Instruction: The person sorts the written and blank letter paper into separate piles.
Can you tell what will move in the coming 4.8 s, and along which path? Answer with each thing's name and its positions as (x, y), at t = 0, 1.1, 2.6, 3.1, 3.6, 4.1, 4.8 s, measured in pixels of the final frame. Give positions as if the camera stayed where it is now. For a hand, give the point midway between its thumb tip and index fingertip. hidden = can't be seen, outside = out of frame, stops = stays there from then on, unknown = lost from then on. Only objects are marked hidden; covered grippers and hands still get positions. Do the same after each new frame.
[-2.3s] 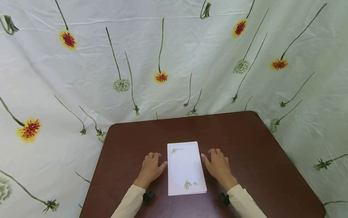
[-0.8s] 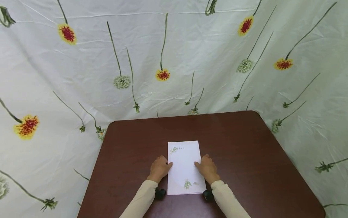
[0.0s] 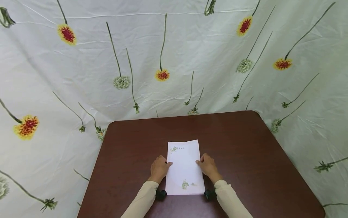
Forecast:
written floral letter paper: (184, 167) (184, 167) (184, 166) (180, 164) (161, 165) (144, 169) (138, 171)
left hand: (163, 163) (161, 161) (162, 160) (158, 160) (137, 162) (122, 168) (115, 170)
right hand: (192, 161) (191, 160) (190, 159) (188, 159) (170, 160) (154, 163) (149, 165)

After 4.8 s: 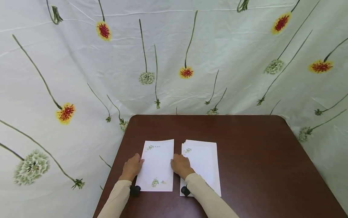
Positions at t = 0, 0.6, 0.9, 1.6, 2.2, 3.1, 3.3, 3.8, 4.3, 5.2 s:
left hand: (135, 161) (134, 160) (133, 160) (134, 158) (156, 154) (177, 162) stops
right hand: (167, 160) (167, 159) (167, 160) (169, 157) (194, 155) (208, 158) stops

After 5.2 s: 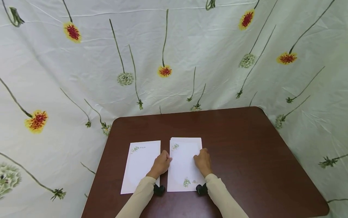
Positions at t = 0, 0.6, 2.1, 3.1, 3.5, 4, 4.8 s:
blank floral letter paper: (184, 165) (184, 165) (217, 157) (225, 159) stops
left hand: (163, 158) (163, 158) (194, 149) (202, 154) (203, 155) (202, 155) (189, 150)
right hand: (192, 154) (192, 154) (223, 146) (231, 148) (232, 148) (231, 148) (211, 145)

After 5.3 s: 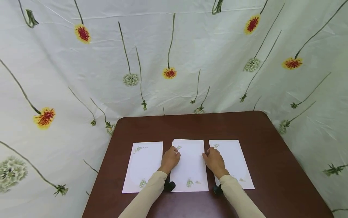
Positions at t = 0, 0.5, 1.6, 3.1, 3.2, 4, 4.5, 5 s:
blank floral letter paper: (189, 165) (189, 165) (189, 165) (192, 163) (192, 163) (210, 160) (224, 160) (230, 162)
left hand: (171, 152) (165, 155) (167, 155) (170, 153) (170, 153) (187, 150) (200, 151) (206, 153)
right hand: (199, 153) (197, 159) (197, 158) (200, 154) (201, 154) (217, 150) (231, 151) (237, 152)

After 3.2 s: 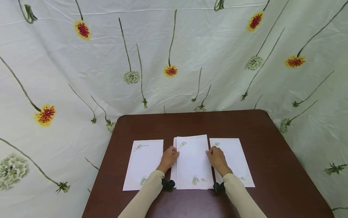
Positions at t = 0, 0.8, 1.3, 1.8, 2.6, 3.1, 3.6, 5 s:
blank floral letter paper: (193, 162) (211, 158) (225, 159) (231, 161) stops
left hand: (171, 152) (188, 148) (201, 149) (207, 151) (206, 153) (206, 153) (206, 153) (165, 153)
right hand: (201, 152) (218, 148) (232, 149) (237, 150) (237, 150) (237, 151) (237, 152) (198, 152)

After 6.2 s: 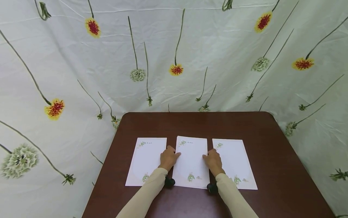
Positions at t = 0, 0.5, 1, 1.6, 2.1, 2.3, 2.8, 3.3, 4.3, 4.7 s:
written floral letter paper: (191, 162) (192, 161) (192, 161) (192, 159) (191, 157) (187, 155) (169, 155) (154, 158) (149, 160) (149, 160)
left hand: (171, 153) (170, 152) (170, 152) (171, 151) (170, 148) (166, 147) (147, 149) (132, 150) (126, 153) (126, 153)
right hand: (199, 155) (199, 154) (199, 154) (200, 153) (200, 151) (196, 149) (178, 148) (163, 151) (157, 153) (157, 152)

